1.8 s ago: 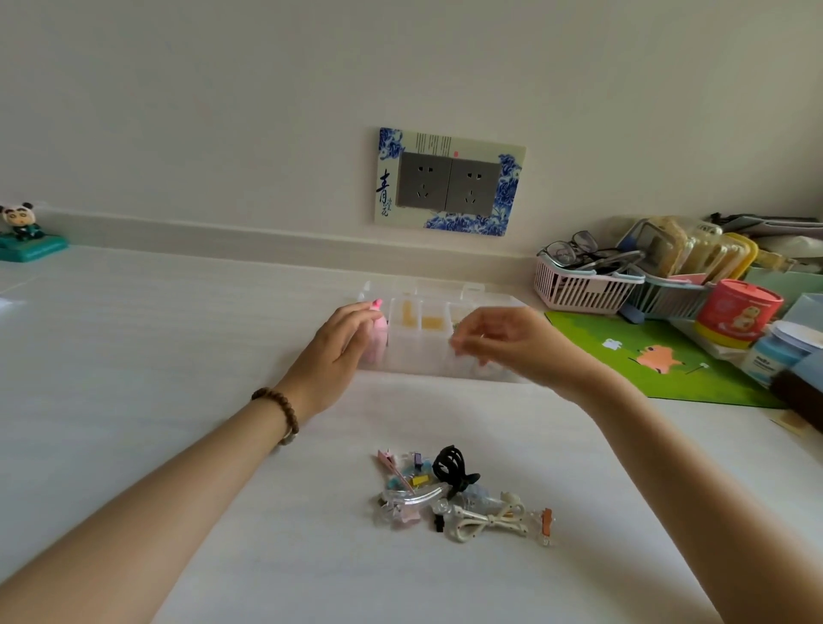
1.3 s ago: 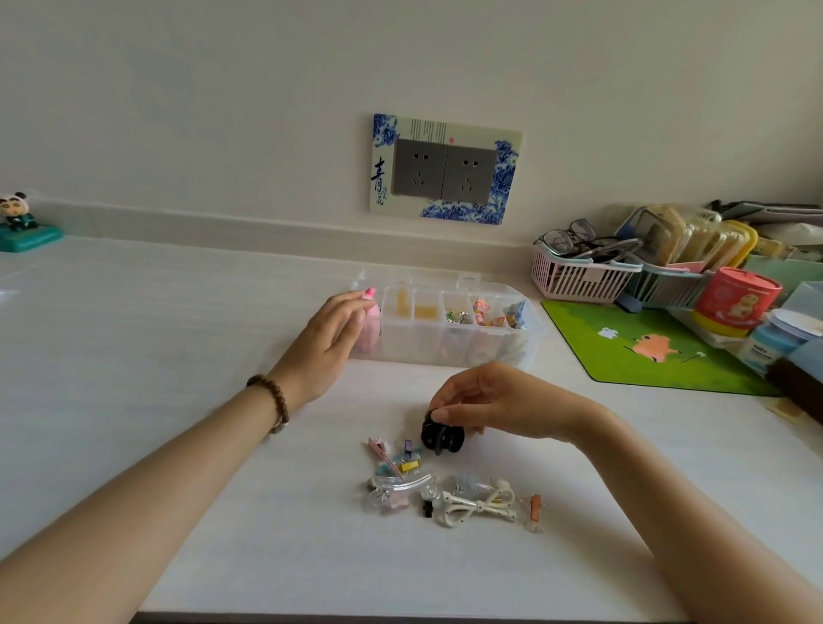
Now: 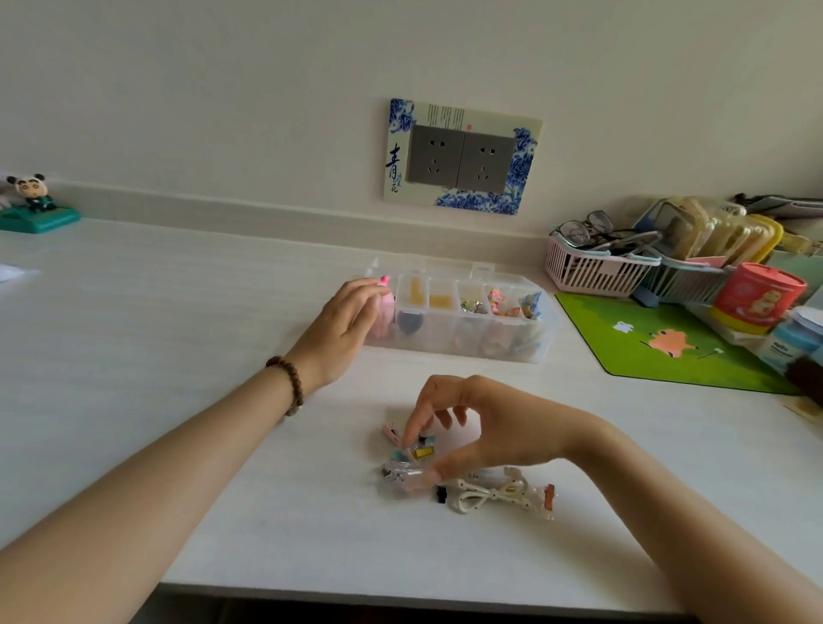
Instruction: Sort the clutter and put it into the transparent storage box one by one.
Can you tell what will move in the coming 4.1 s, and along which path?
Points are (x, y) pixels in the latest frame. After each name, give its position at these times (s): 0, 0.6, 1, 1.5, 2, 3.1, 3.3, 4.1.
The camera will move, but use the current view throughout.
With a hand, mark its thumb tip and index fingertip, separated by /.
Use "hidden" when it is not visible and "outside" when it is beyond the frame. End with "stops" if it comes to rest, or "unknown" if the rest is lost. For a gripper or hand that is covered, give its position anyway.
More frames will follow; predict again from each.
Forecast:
clear pinkish claw hair clip: (410, 476) (410, 409) (465, 295) (472, 302) stops
cream bow hair clip: (491, 493) (491, 493) (491, 493) (491, 493) (491, 493) (460, 410) (467, 416) (467, 416)
translucent grey hair clip: (480, 472) (480, 472) (480, 472) (480, 472) (480, 472) (457, 386) (451, 384) (450, 386)
right hand: (420, 477)/(402, 444) (398, 425)/(385, 405) (457, 296)/(457, 286) (470, 266)/(468, 276) (500, 452)/(484, 430) (465, 396)/(472, 377) (448, 386)/(445, 371) (440, 392)/(431, 375)

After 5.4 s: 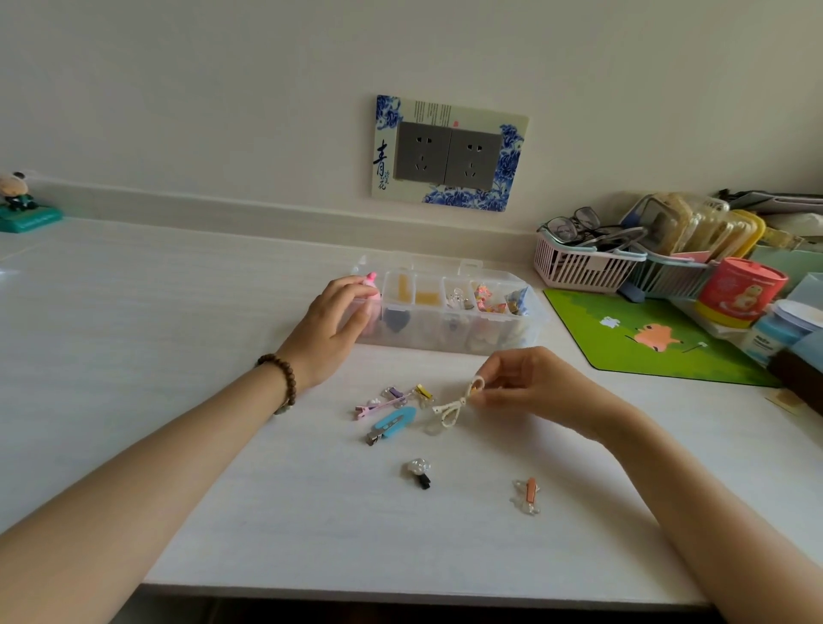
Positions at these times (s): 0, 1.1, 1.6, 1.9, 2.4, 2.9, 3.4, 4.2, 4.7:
long pink hair clip: (378, 404) (373, 408) (414, 292) (429, 281) hidden hidden hidden hidden hidden
small yellow hair clip: (423, 392) (423, 392) (423, 392) (423, 392) (423, 392) (424, 366) (422, 291) hidden hidden
small purple hair clip: (395, 392) (395, 392) (395, 392) (395, 392) (395, 392) (395, 392) (395, 392) (391, 392) (438, 289)
right hand: (471, 403)/(473, 396) (381, 403)/(374, 383) (421, 296)/(429, 301) (429, 262)/(433, 269) (421, 368)/(411, 359) (424, 375)/(424, 364) (420, 301)/(419, 288) (383, 395)/(388, 390) (435, 286)/(437, 289)

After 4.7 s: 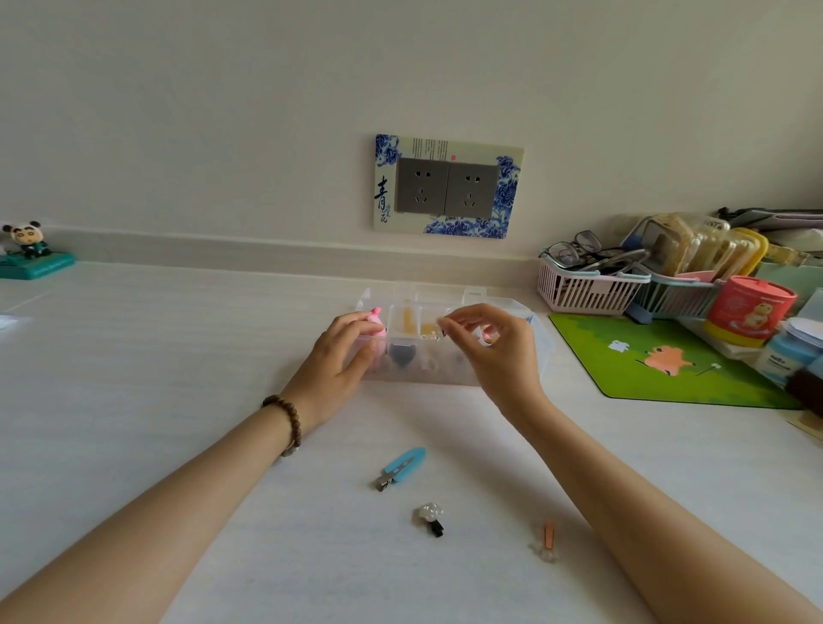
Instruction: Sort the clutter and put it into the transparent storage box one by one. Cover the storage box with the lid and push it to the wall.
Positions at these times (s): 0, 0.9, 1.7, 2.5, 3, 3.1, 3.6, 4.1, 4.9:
small black clip with clear ornament: (432, 520) (432, 520) (432, 520) (418, 450) (428, 335) (437, 311) hidden hidden hidden
small orange hair clip: (548, 538) (548, 538) (548, 538) (548, 538) (548, 538) (548, 538) (548, 538) (541, 522) (435, 328)
left hand: (375, 341)/(387, 331) (372, 342)/(386, 330) (378, 341)/(387, 331) (374, 343)/(387, 331) (381, 341)/(388, 329) (373, 342)/(385, 329) (441, 386)/(447, 348) (467, 491)/(473, 425) (378, 304)/(366, 294)
right hand: (439, 321)/(442, 324) (390, 486)/(378, 468) (444, 300)/(439, 295) (427, 455)/(417, 447) (428, 340)/(424, 335) (436, 312)/(435, 311) (509, 447)/(501, 439) (533, 538)/(530, 514) (431, 315)/(432, 310)

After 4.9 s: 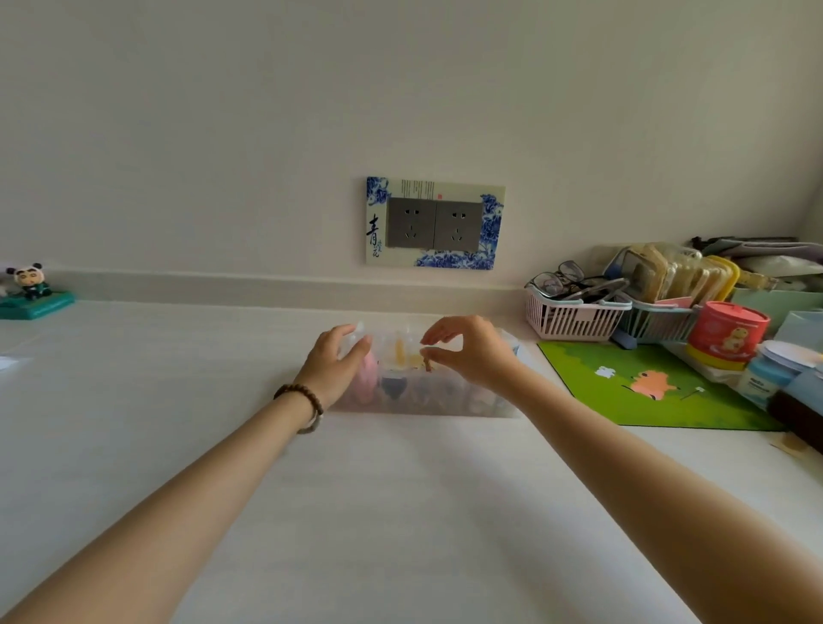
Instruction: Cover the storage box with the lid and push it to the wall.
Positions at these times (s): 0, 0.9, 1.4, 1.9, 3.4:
transparent storage box with yellow-handled lid: (431, 383) (438, 373) (440, 378) (438, 382) (469, 304)
left hand: (370, 338)/(359, 328) (380, 300)/(352, 298) (378, 307)/(365, 302) (384, 349)/(380, 323) (458, 322)/(458, 288)
right hand: (421, 348)/(422, 343) (498, 300)/(501, 311) (502, 320)/(505, 333) (497, 354)/(496, 345) (495, 331)/(500, 291)

